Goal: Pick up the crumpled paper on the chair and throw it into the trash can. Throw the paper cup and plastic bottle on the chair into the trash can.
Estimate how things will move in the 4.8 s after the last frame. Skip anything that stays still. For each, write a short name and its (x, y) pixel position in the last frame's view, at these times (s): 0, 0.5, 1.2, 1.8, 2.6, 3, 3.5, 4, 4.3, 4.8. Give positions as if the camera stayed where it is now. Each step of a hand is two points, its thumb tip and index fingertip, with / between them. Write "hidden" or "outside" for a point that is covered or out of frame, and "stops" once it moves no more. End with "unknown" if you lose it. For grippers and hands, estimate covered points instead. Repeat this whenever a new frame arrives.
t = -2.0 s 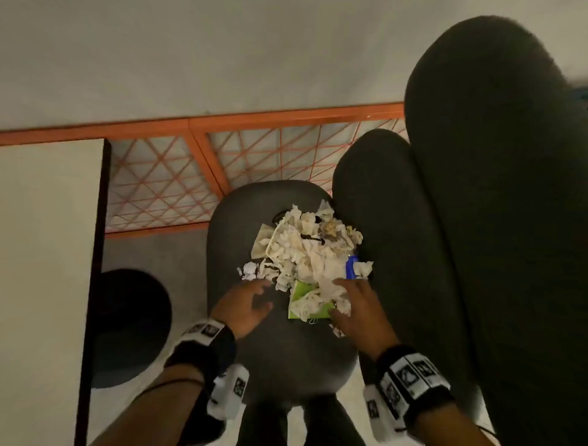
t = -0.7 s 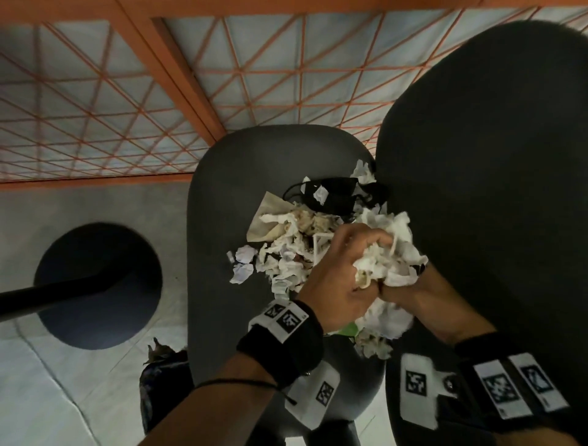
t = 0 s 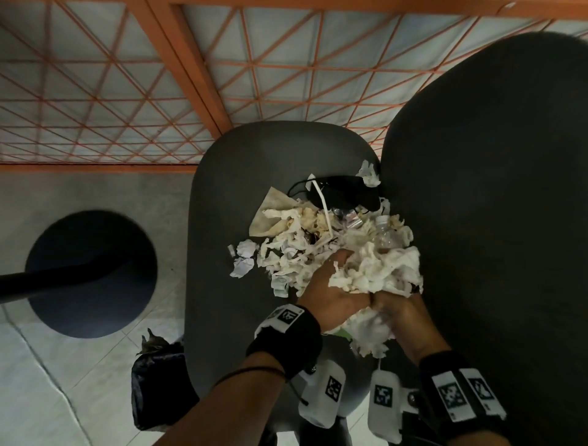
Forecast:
wad of crumpled white paper: (379, 274) (423, 289) (287, 344) outside (179, 386) (182, 430) hidden hidden hidden hidden
clear plastic bottle with blue label: (388, 239) (388, 239) (388, 239) (388, 239) (388, 239) (388, 239) (375, 260) (365, 254) (396, 261) (353, 304)
green and white paper cups with tissue: (328, 282) (328, 282) (328, 282) (328, 282) (328, 282) (328, 282) (338, 291) (329, 296) (327, 296) (319, 304)
left hand: (371, 298)/(366, 260) (415, 312)/(411, 246) (308, 335)/(293, 299) outside/(146, 443) (188, 392)/(179, 376) (179, 403)/(182, 387) (341, 334)/(356, 268) (314, 292)/(346, 257) (325, 294)/(335, 263) (311, 328)/(322, 279)
right hand: (366, 301)/(363, 284) (455, 311)/(432, 297) (298, 331)/(292, 291) outside/(142, 436) (181, 399)/(176, 380) (193, 445)/(181, 428) (363, 310)/(406, 270) (350, 285)/(388, 254) (373, 297)/(404, 271) (335, 330)/(354, 303)

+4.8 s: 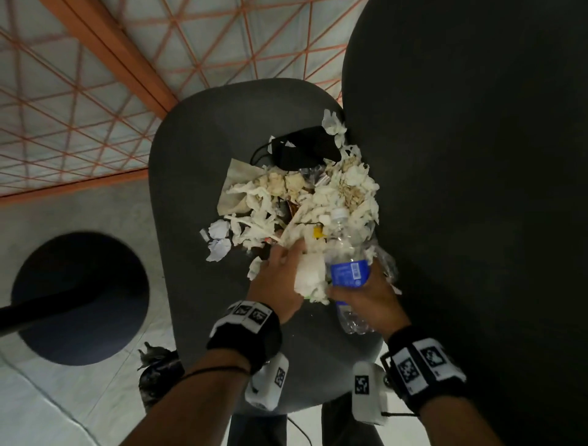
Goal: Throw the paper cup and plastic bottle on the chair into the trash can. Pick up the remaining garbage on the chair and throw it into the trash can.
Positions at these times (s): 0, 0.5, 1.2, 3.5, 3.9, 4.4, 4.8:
clear plastic bottle with blue label: (348, 269) (366, 263) (385, 265) hidden (196, 388) (196, 388) hidden
green and white paper cups with tissue: (311, 274) (313, 271) (267, 325) (214, 354) (214, 354) hidden hidden
left hand: (302, 297)/(304, 242) (295, 280)/(296, 239) (240, 385)/(204, 340) unknown
right hand: (325, 292)/(342, 260) (344, 285)/(352, 265) (354, 328)/(354, 274) unknown

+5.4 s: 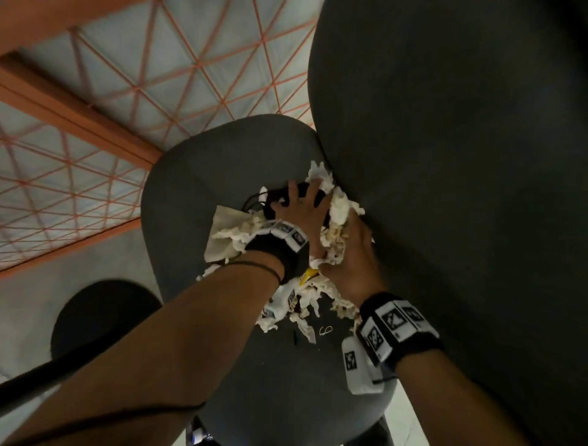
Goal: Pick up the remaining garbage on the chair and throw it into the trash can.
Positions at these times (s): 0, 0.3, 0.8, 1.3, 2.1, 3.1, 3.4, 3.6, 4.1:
bunch of shredded tissue with black mask: (337, 223) (334, 230) (357, 267) (325, 269) (365, 321) (384, 355) (363, 386) (317, 432) outside
beige napkin and yellow wrapper bunch: (231, 235) (231, 235) (231, 235) (231, 235) (299, 259) (270, 257) (185, 380) outside outside
left hand: (325, 237)/(329, 186) (328, 255)/(331, 216) (344, 280)/(341, 254) (331, 290)/(317, 249) (314, 272)/(261, 229) (273, 254)/(258, 249) (171, 386)/(161, 386) outside outside
right hand: (318, 265)/(353, 209) (319, 262)/(336, 211) (357, 227)/(328, 226) (292, 274)/(293, 260) (354, 314)/(355, 302) (365, 349)/(362, 354) (334, 428)/(339, 348) outside/(292, 389) outside

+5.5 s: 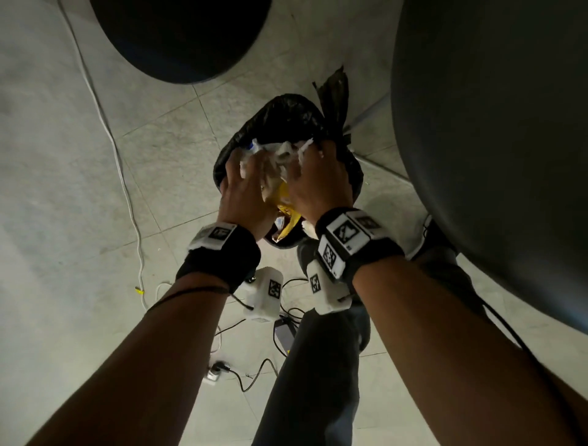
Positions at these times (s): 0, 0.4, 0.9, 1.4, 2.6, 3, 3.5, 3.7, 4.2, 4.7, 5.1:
bunch of shredded tissue with black mask: (292, 164) (293, 157) (308, 151) (464, 110) hidden hidden hidden hidden hidden hidden hidden
beige napkin and yellow wrapper bunch: (276, 198) (259, 166) (261, 159) (320, 142) stops
left hand: (275, 200)/(266, 154) (321, 201)/(305, 157) (304, 196)/(305, 153) (411, 223)/(414, 161) outside unknown
right hand: (291, 159)/(300, 151) (296, 166)/(302, 151) (304, 183)/(302, 148) unknown

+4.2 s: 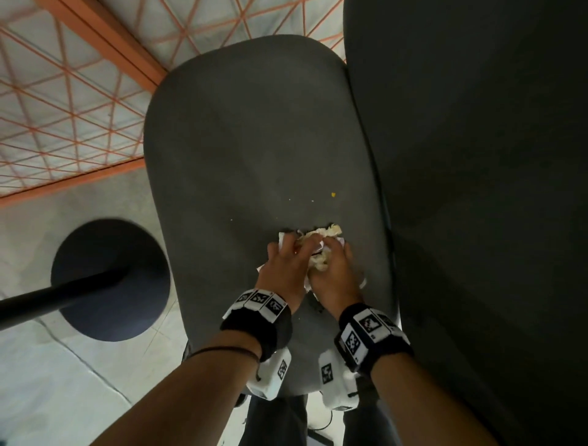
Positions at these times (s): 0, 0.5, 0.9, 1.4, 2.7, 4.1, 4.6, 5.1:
handful of paper scraps and candy wrapper: (318, 250) (335, 255) (339, 263) (335, 280) (353, 276) (344, 283) (351, 289) (305, 332)
small black clip with white scraps: hidden hidden (311, 302) hidden (317, 246) (307, 269) (313, 263) hidden
left hand: (299, 276)/(320, 238) (335, 268)/(336, 236) (321, 267)/(349, 248) (331, 279)/(334, 245) (313, 246)/(313, 239) (298, 271)/(308, 263) (314, 270)/(312, 262) (300, 333)/(300, 331)
right hand: (306, 268)/(314, 239) (327, 216)/(308, 225) (333, 235)/(330, 235) (315, 264)/(309, 259) (334, 286)/(354, 266) (334, 278)/(333, 278) (336, 273)/(334, 272) (274, 332)/(277, 316)

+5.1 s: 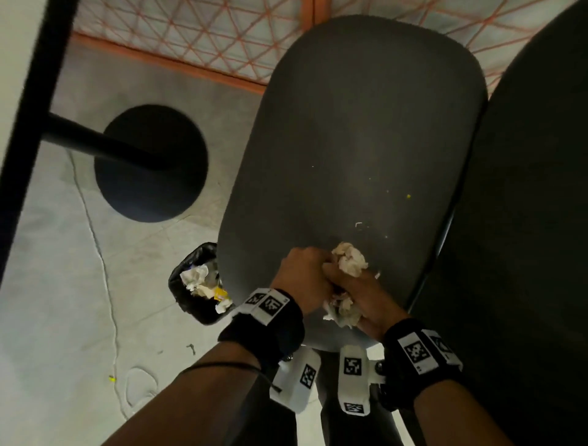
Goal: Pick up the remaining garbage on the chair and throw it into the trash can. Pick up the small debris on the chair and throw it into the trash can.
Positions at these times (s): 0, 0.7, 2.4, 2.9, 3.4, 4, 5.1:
handful of paper scraps and candy wrapper: (345, 280) (274, 278) hidden (207, 282) (207, 282) (207, 282) hidden
small curled white scrap: hidden (369, 278) (369, 278) (369, 278) (369, 278) (369, 278) (375, 264)
left hand: (336, 281)/(335, 280) (276, 307)/(273, 274) unknown
right hand: (327, 263)/(318, 259) (268, 261)/(258, 270) unknown

